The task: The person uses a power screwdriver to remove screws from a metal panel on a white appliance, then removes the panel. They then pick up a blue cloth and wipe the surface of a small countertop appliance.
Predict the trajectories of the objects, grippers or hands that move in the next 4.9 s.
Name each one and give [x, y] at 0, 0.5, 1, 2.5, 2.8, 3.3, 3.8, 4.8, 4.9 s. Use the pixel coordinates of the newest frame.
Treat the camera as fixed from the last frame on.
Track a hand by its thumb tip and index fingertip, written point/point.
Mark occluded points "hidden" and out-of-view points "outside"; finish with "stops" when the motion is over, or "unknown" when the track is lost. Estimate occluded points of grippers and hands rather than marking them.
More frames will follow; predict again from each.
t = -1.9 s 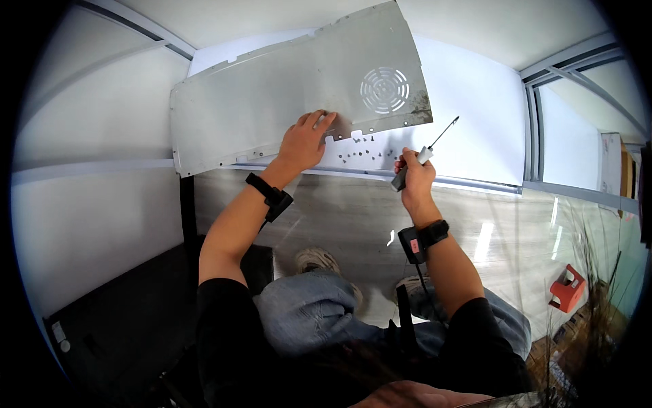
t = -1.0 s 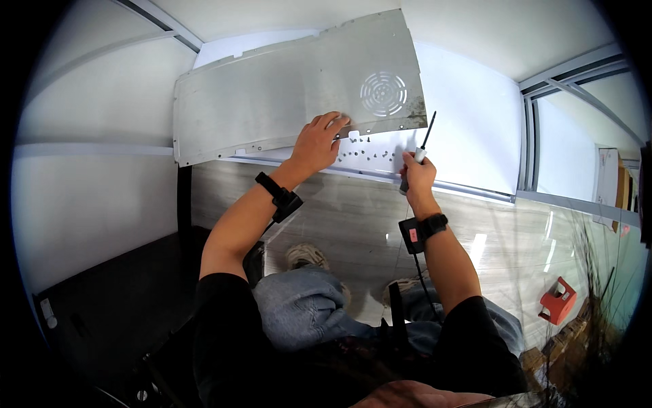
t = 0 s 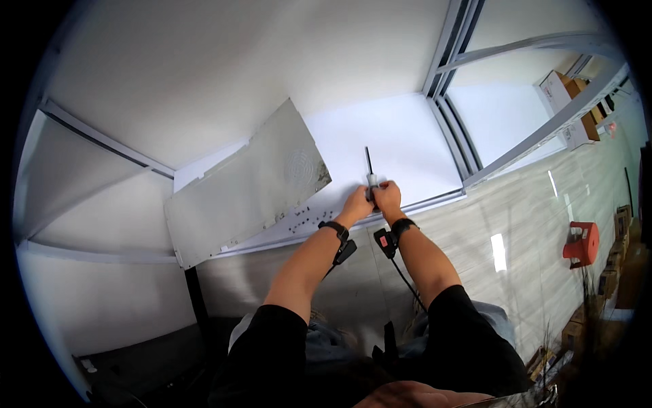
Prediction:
left hand: [374, 201]/[367, 189] [361, 166]/[351, 155] [416, 279]/[433, 260] unknown
right hand: [375, 189]/[382, 185] [387, 151]/[387, 146] unknown

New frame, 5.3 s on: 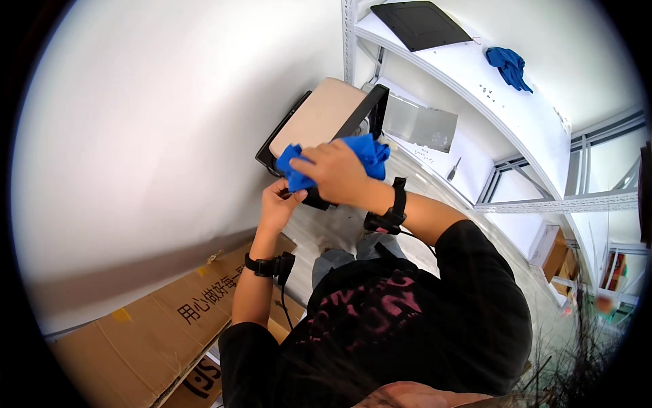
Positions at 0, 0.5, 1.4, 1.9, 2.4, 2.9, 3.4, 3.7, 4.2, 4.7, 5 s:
folded blue cloth: [336, 160] [357, 100] [331, 175] [382, 82] [340, 144] [328, 184] [369, 113] [339, 171] [362, 134] [278, 154] [305, 147]
left hand: [305, 191]/[301, 184] [306, 189]/[302, 183] [302, 192]/[299, 188] [303, 193]/[299, 187] [294, 187]/[299, 183] [276, 190]/[293, 188] [303, 195]/[299, 190] [302, 196]/[297, 193] [300, 192]/[295, 185] [272, 163]/[270, 140] [275, 161]/[272, 156]
right hand: [323, 170]/[302, 160] [335, 108]/[324, 96] [326, 181]/[304, 168] [385, 89]/[383, 68] [351, 148]/[330, 132] [331, 191]/[306, 182] [376, 120]/[362, 102] [343, 179]/[323, 165] [358, 121]/[375, 90] [274, 153]/[298, 117] [301, 137]/[332, 114]

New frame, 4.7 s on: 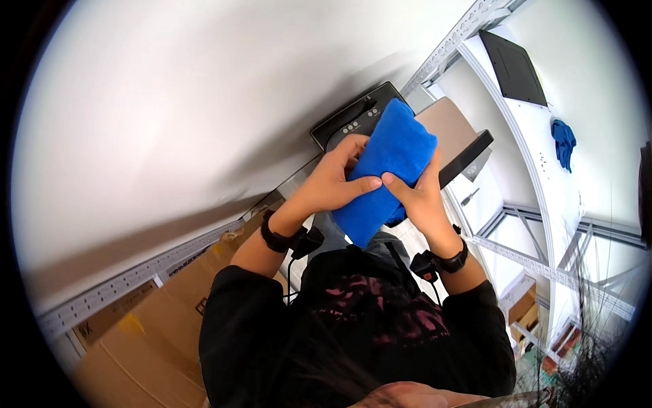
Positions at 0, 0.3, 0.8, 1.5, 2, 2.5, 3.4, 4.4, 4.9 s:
folded blue cloth: [387, 170] [405, 166] [404, 171] [311, 196] [331, 174] [346, 160] [352, 149] [343, 138] [340, 141]
black power cord: [339, 126] [339, 126] [327, 140] [290, 180] [301, 188] hidden hidden [321, 190] [319, 173]
left hand: [379, 180]/[378, 147] [338, 150]/[333, 141] [323, 148]/[319, 141] [294, 186]/[290, 188] [298, 176]/[295, 179] [343, 175]/[346, 143] [332, 169]/[348, 151] [329, 153]/[342, 136] [338, 162]/[341, 140]
right hand: [389, 171]/[419, 137] [410, 158]/[441, 141] [410, 161]/[441, 146] [312, 194]/[334, 165] [337, 168]/[361, 160] [341, 166]/[357, 157] [340, 180]/[348, 178] [334, 184]/[337, 180] [341, 187]/[344, 179]

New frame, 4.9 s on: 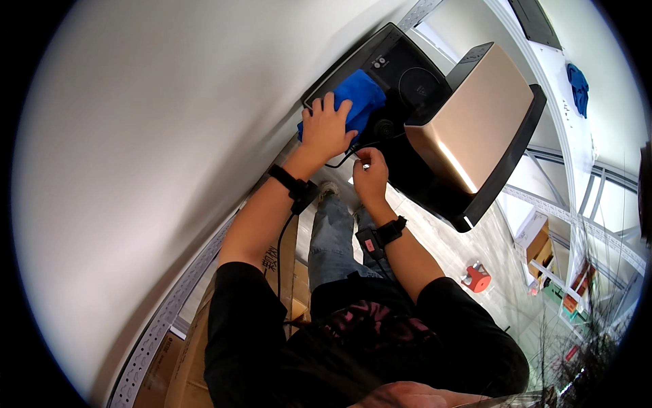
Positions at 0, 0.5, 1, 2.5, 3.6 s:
folded blue cloth: [348, 104] [345, 92] [353, 88] [347, 134] [483, 142]
left hand: [350, 131]/[350, 103] [329, 115]/[339, 89] [334, 111]/[348, 81] [359, 194]/[332, 111] [459, 170]/[456, 153]
right hand: [359, 162]/[361, 152] [349, 162]/[358, 132] [348, 163]/[352, 133] [462, 290]/[484, 259] [474, 164]/[489, 132]

